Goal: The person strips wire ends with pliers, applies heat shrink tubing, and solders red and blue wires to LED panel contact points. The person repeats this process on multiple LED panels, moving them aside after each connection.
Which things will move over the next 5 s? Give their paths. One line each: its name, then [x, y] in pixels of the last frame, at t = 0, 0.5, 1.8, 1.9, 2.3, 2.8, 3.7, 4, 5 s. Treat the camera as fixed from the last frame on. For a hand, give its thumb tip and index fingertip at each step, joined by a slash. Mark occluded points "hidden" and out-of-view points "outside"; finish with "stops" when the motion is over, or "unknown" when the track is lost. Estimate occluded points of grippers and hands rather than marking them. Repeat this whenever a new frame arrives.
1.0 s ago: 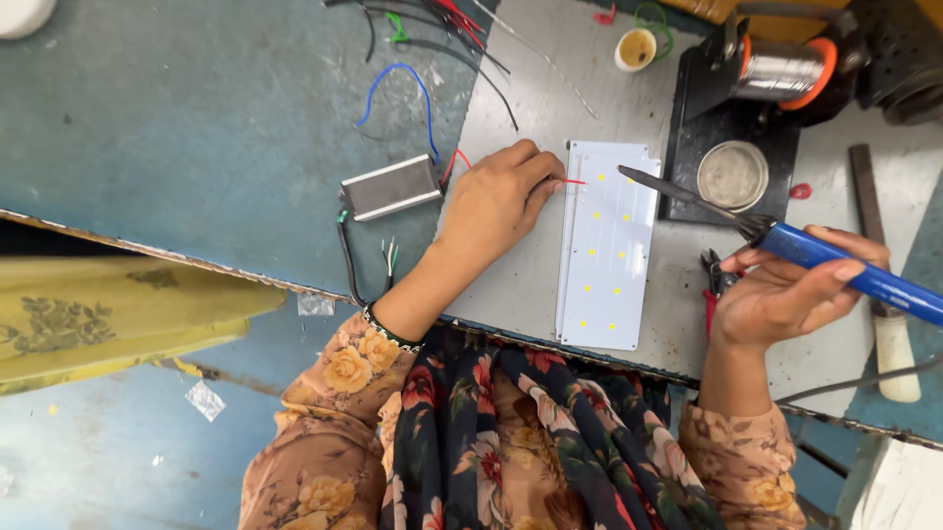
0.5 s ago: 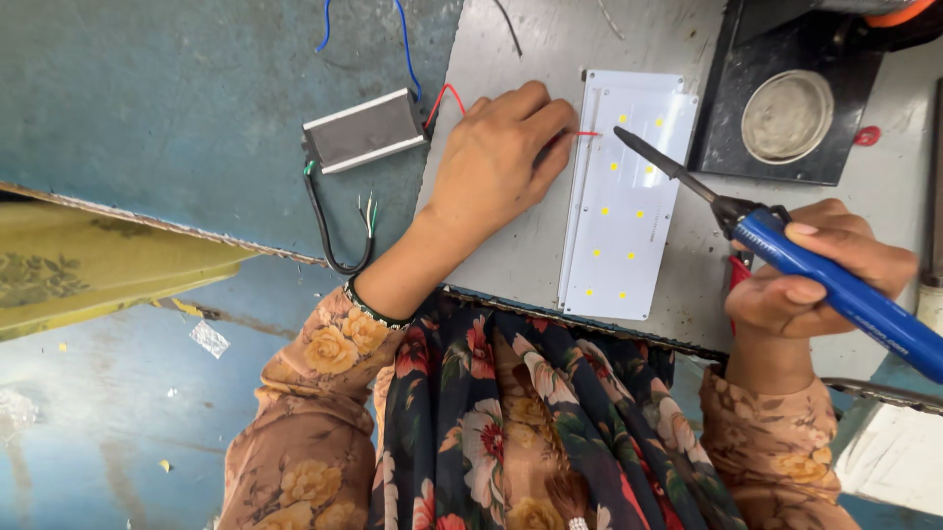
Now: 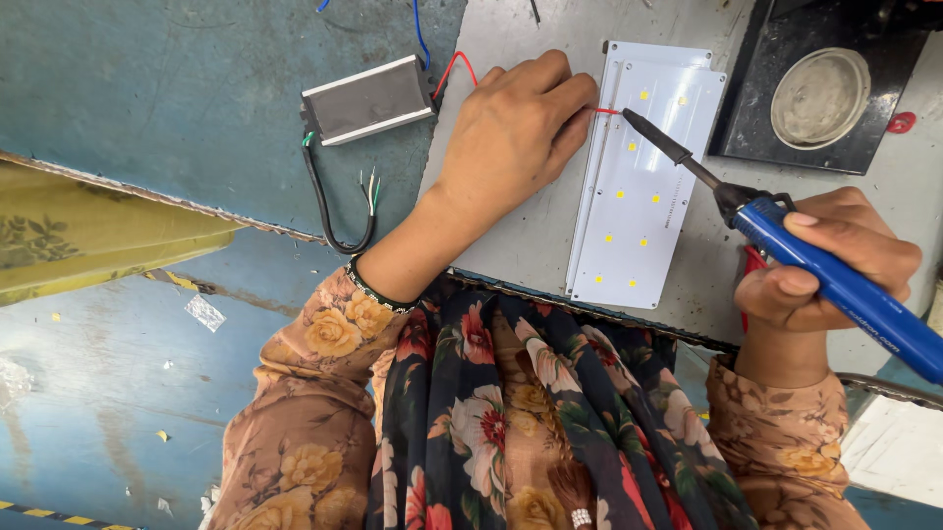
blue soldering iron: [781, 238] [776, 241] [762, 241] [763, 241] [755, 235] [750, 237] [772, 221] [759, 229] [748, 237]
right hand: [791, 268]/[817, 221] [780, 268]/[806, 215] [744, 262]/[754, 222] [750, 267]/[749, 225] [752, 273]/[744, 225] [737, 245]/[753, 216] [778, 242]/[795, 205] [754, 242]/[772, 210] [731, 242]/[743, 213]

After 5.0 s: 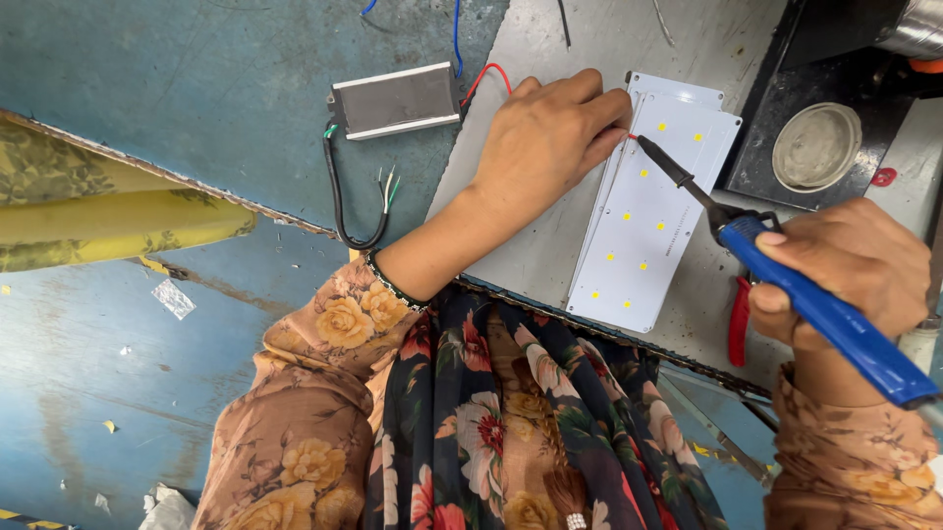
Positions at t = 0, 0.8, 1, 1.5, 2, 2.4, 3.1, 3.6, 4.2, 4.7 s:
blue soldering iron: [766, 256] [769, 248] [771, 248] [746, 256] [775, 244] [781, 244] [937, 200] outside [853, 174] [837, 158]
red wire: [505, 79] [494, 79] [494, 78] [491, 82] [484, 83] [487, 82] [507, 164] stops
blue wire: [457, 21] [457, 21] [457, 21] [457, 21] [457, 21] [457, 21] outside [486, 23] [494, 74] [505, 77]
left hand: [625, 133]/[613, 119] [619, 136]/[610, 117] [620, 138]/[608, 123] [617, 141]/[605, 120] [616, 138]/[602, 121] [615, 140]/[603, 122] [380, 18]/[372, 23] unknown
right hand: [749, 261]/[762, 234] [773, 271]/[766, 230] [779, 281]/[763, 231] [731, 273]/[743, 240] [770, 267]/[777, 227] [792, 261]/[805, 225] outside outside [895, 202]/[878, 177] [869, 175]/[858, 150]

